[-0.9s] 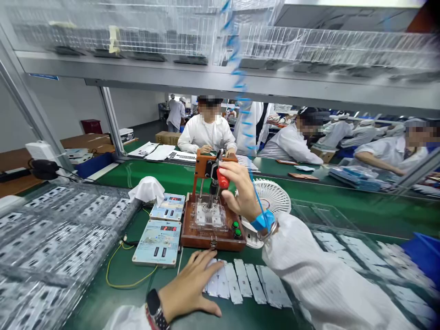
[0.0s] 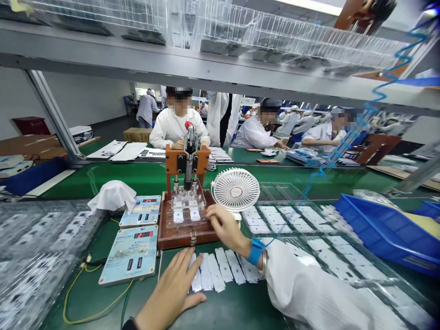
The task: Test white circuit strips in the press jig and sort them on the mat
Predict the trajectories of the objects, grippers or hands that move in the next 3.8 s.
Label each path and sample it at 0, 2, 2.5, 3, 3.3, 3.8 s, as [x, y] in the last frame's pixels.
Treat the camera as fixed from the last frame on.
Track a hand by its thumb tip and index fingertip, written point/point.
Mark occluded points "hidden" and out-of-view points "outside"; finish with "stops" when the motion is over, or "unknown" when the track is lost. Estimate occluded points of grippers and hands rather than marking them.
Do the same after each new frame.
white circuit strip: hidden hidden hidden [182, 276] [179, 267] [179, 211]

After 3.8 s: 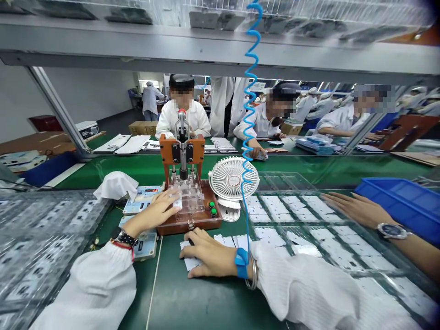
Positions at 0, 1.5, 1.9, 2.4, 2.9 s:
white circuit strip: [190, 257] [194, 204] [193, 199] stops
right hand: [186, 287]/[179, 260] [200, 210]/[190, 204] [193, 210]/[186, 205] [188, 208]/[186, 197] [200, 113]/[196, 117]

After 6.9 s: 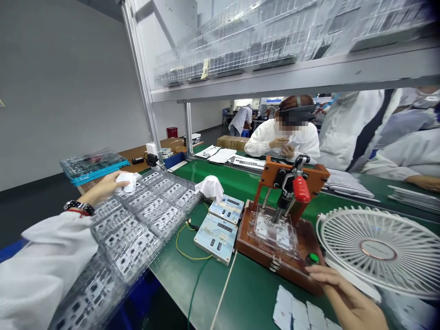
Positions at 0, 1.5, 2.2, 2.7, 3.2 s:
red-handled press lever: [301, 190] [301, 190] [300, 191] [300, 193] [301, 138]
small stack of white circuit strips: [126, 181] [257, 295] [255, 296] [256, 297] [262, 298]
left hand: [143, 174]/[142, 174] outside/[274, 278] outside/[274, 287] outside/[277, 288] [270, 323]/[278, 291]
right hand: [319, 280]/[311, 279] [338, 236]/[331, 232] [301, 178]/[294, 183] [288, 198]/[285, 184] [316, 126]/[320, 122]

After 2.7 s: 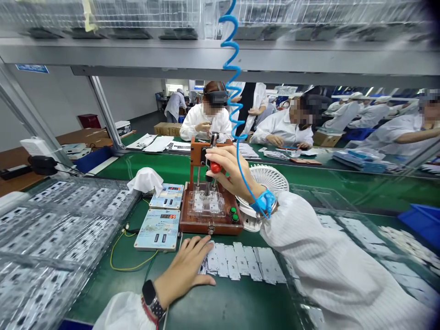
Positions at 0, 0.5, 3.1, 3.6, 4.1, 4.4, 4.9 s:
red-handled press lever: [216, 167] [214, 118] hidden [215, 118] stops
white circuit strip: hidden hidden hidden hidden [195, 259] [195, 254] [196, 201]
left hand: [216, 286]/[215, 246] [214, 276]/[217, 248] unknown
right hand: [207, 173]/[204, 161] [221, 107]/[223, 103] unknown

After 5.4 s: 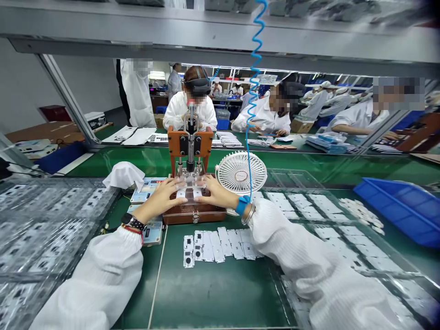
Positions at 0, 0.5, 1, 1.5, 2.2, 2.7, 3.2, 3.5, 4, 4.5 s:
red-handled press lever: [191, 104] [191, 104] [191, 104] [191, 104] [190, 104] [188, 104] [186, 102] [184, 102] [185, 103] [189, 76]
left hand: [187, 199]/[188, 185] [185, 199]/[187, 187] [185, 199]/[186, 188] [185, 199]/[188, 181] [188, 198]/[187, 185] [186, 199]/[187, 185] [186, 196]/[187, 182] [184, 198]/[185, 186] [195, 199]/[199, 191] [167, 220]/[173, 210]
right hand: [194, 201]/[192, 185] [196, 203]/[193, 189] [203, 190]/[198, 187] [205, 103]/[203, 103] [185, 89]/[187, 99] [185, 93]/[184, 103] [188, 87]/[188, 99] [189, 91]/[187, 99] [187, 92]/[189, 99] [185, 91]/[182, 68]

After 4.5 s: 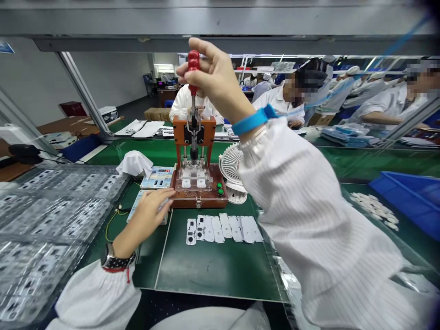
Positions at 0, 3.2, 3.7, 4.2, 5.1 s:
red-handled press lever: [194, 66] [195, 135] stops

